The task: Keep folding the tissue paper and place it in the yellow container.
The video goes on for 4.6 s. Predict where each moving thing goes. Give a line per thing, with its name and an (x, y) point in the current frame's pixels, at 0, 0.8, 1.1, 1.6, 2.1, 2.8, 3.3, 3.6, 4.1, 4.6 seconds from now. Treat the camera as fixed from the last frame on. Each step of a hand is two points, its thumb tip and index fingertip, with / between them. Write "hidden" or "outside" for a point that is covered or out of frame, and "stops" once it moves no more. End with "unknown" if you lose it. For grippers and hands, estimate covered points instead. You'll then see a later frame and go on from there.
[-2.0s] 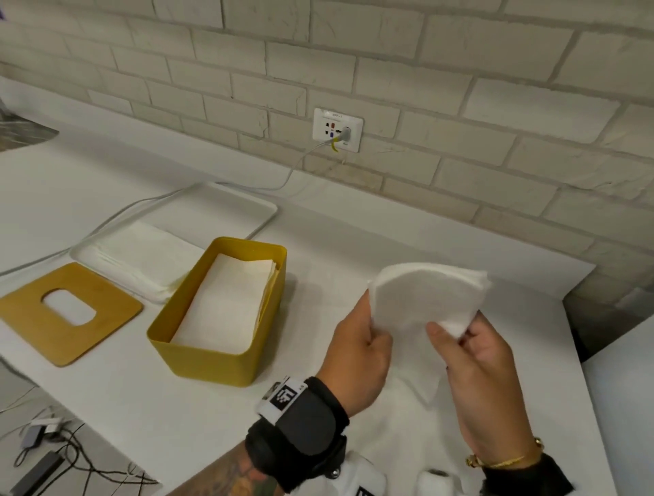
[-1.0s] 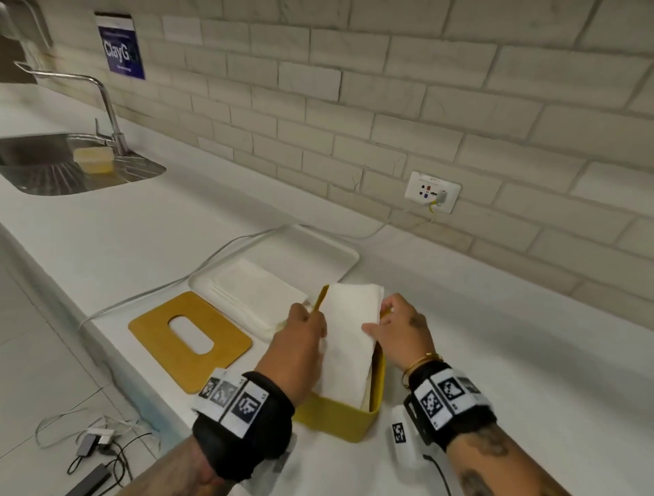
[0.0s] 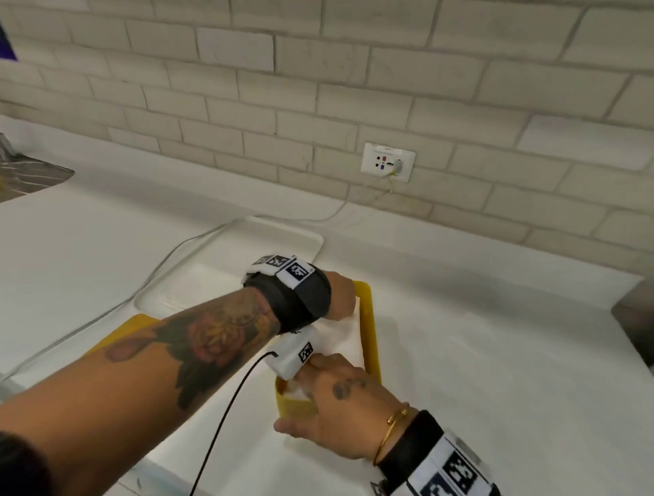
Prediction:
white tissue sheet: hidden hidden hidden (552, 438) (565, 436) (571, 400) (592, 396) (576, 405) (622, 416) (577, 384)
left hand: (343, 307)/(344, 308) (338, 325)/(344, 332) (371, 306)/(366, 307) (535, 449)/(503, 404) (533, 471)/(513, 405) (535, 376)/(528, 354) (558, 352)/(570, 333) (510, 351)/(515, 331) (612, 406)/(595, 379) (551, 372)/(544, 365)
right hand: (276, 419)/(287, 379) (288, 428)/(300, 396) (362, 391)/(351, 365) (592, 415)/(583, 393) (583, 413)/(597, 414) (601, 405)/(586, 346) (635, 412)/(585, 349) (634, 402)/(594, 368) (633, 380)/(617, 376) (568, 400)/(543, 377)

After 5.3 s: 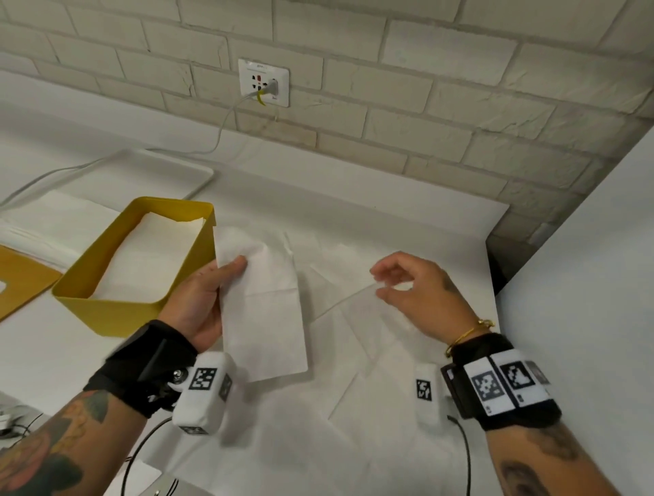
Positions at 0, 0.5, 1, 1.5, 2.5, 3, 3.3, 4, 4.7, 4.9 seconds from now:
white tissue sheet: (262, 305) (252, 299) (278, 312) hidden hidden hidden hidden hidden hidden hidden
white tissue sheet: (345, 332) (328, 327) (312, 257) (308, 302) (262, 278) (257, 301) (265, 302) (249, 300) (248, 301) (253, 298)
white tissue sheet: hidden hidden hidden hidden (351, 310) (351, 310) (351, 310) (332, 310) (335, 324) (341, 273)
left hand: (244, 259)/(260, 252) (227, 249)/(243, 246) (268, 250)/(301, 254) (263, 248)/(303, 255) (245, 235)/(255, 228) (243, 258)/(251, 257) (252, 261)/(258, 257) (231, 258)/(241, 256) (235, 261)/(246, 261) (236, 256)/(249, 256)
right hand: (378, 291)/(372, 274) (347, 290)/(344, 299) (339, 243)/(338, 240) (339, 284)/(335, 279) (352, 330)/(355, 327) (415, 301)/(432, 302) (407, 302)/(421, 298) (390, 342)/(389, 337) (338, 307)/(346, 300) (356, 255)/(356, 256)

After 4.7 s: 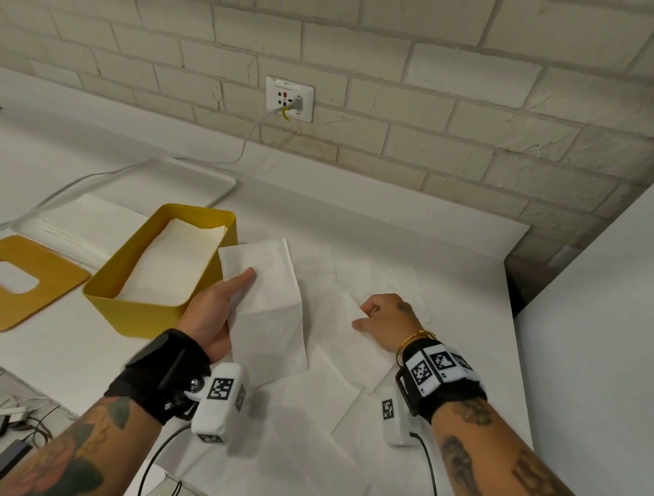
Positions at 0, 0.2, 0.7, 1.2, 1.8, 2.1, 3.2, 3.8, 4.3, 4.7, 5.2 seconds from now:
white tissue sheet: (349, 337) (358, 286) (304, 276) (299, 308) (299, 285) (280, 290) (273, 314) (275, 315) (271, 314) (268, 316) (270, 309)
white tissue sheet: hidden hidden hidden hidden hidden (357, 366) (372, 343) (372, 344) (383, 333) (387, 360) (389, 362)
left hand: (254, 269)/(265, 270) (256, 265)/(268, 266) (283, 255)/(309, 261) (240, 244)/(301, 260) (289, 236)/(308, 247) (262, 241)/(276, 241) (255, 261)/(267, 264) (258, 264)/(268, 265) (256, 264)/(265, 264) (250, 265)/(263, 265) (253, 256)/(262, 258)
right hand: (352, 320)/(360, 313) (373, 269)/(373, 270) (336, 277)/(335, 265) (328, 304)/(329, 295) (315, 330)/(313, 324) (405, 315)/(402, 316) (408, 316)/(406, 305) (399, 289)/(401, 294) (435, 293)/(434, 296) (436, 370)/(429, 307) (436, 343)/(433, 319)

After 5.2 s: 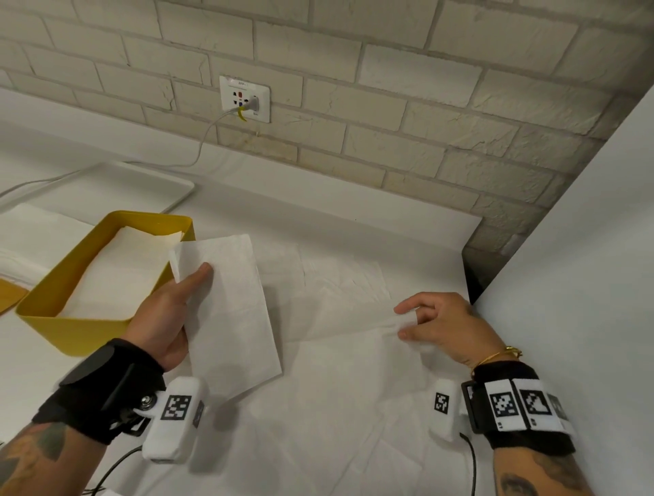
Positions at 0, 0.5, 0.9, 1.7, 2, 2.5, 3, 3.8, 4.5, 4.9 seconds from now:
white tissue sheet: (229, 315) hidden hidden (294, 288) hidden hidden hidden hidden hidden hidden
white tissue sheet: (353, 358) (339, 303) (344, 335) (361, 275) (326, 313) (317, 312) (285, 282) (266, 315) (235, 322) (239, 326)
left hand: (210, 261)/(220, 262) (327, 247)/(341, 259) (345, 302)/(352, 301) (280, 253)/(303, 262) (282, 248)/(323, 262) (297, 259)/(326, 271) (263, 231)/(287, 239) (253, 271)/(271, 278) (219, 277)/(233, 276) (223, 282)/(237, 281)
right hand: (398, 335)/(394, 311) (370, 268)/(357, 220) (351, 272)/(352, 237) (387, 272)/(371, 245) (342, 264)/(338, 258) (322, 282)/(328, 269) (319, 312)/(333, 281) (287, 394)/(285, 374) (358, 362)/(374, 322) (337, 335)/(353, 332)

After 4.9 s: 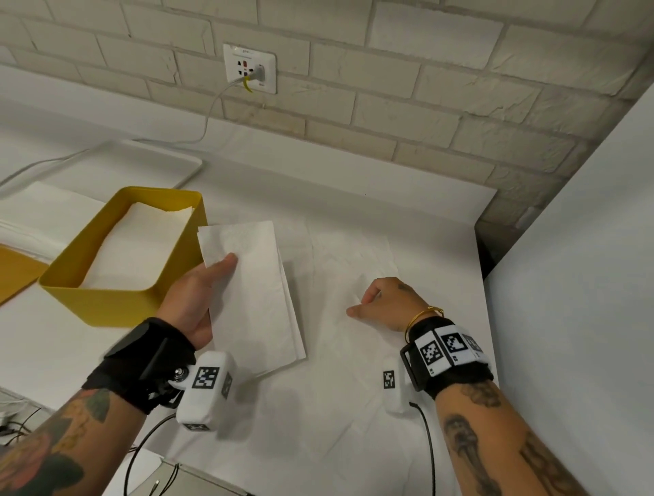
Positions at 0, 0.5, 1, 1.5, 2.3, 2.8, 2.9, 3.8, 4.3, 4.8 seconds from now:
white tissue sheet: (252, 297) (249, 298) (279, 310) (296, 366) (289, 355) (265, 290) (270, 285) hidden hidden hidden
white tissue sheet: (347, 337) (351, 330) (374, 197) (333, 278) (323, 287) (356, 256) (357, 240) (324, 291) (270, 245) (260, 271)
left hand: (235, 255)/(248, 253) (231, 253)/(244, 253) (263, 260)/(282, 268) (254, 249)/(284, 262) (271, 268)/(283, 262) (241, 240)/(262, 246) (246, 235)/(266, 240) (304, 240)/(329, 245) (234, 194)/(255, 196) (228, 221)/(247, 225)
right hand: (348, 307)/(364, 304) (364, 272)/(366, 271) (411, 166)/(405, 134) (378, 267)/(373, 252) (404, 266)/(382, 269) (396, 247)/(399, 228) (402, 238)/(399, 204) (340, 236)/(347, 226) (334, 318)/(340, 306) (358, 296)/(374, 280)

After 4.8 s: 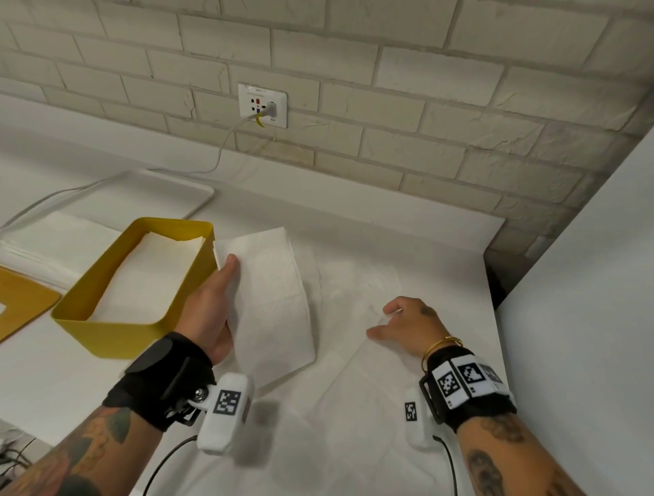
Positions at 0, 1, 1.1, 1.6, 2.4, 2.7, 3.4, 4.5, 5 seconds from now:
white tissue sheet: (268, 305) (264, 298) (286, 296) (290, 301) (296, 309) hidden hidden hidden hidden
white tissue sheet: (363, 384) (377, 329) (369, 324) (341, 343) (377, 274) (333, 324) (326, 314) (332, 255) (302, 231)
left hand: (238, 254)/(256, 258) (241, 247)/(266, 253) (264, 248)/(288, 253) (343, 309)/(357, 310) (278, 264)/(298, 266) (281, 253)/(318, 265) (302, 261)/(330, 271) (298, 278)/(313, 236) (282, 271)/(269, 225)
right hand: (367, 329)/(382, 311) (398, 269)/(398, 261) (380, 259)/(382, 250) (343, 255)/(353, 261) (404, 265)/(394, 249) (344, 276)/(343, 273) (341, 274)/(338, 273) (345, 261)/(347, 238) (312, 239)/(305, 220)

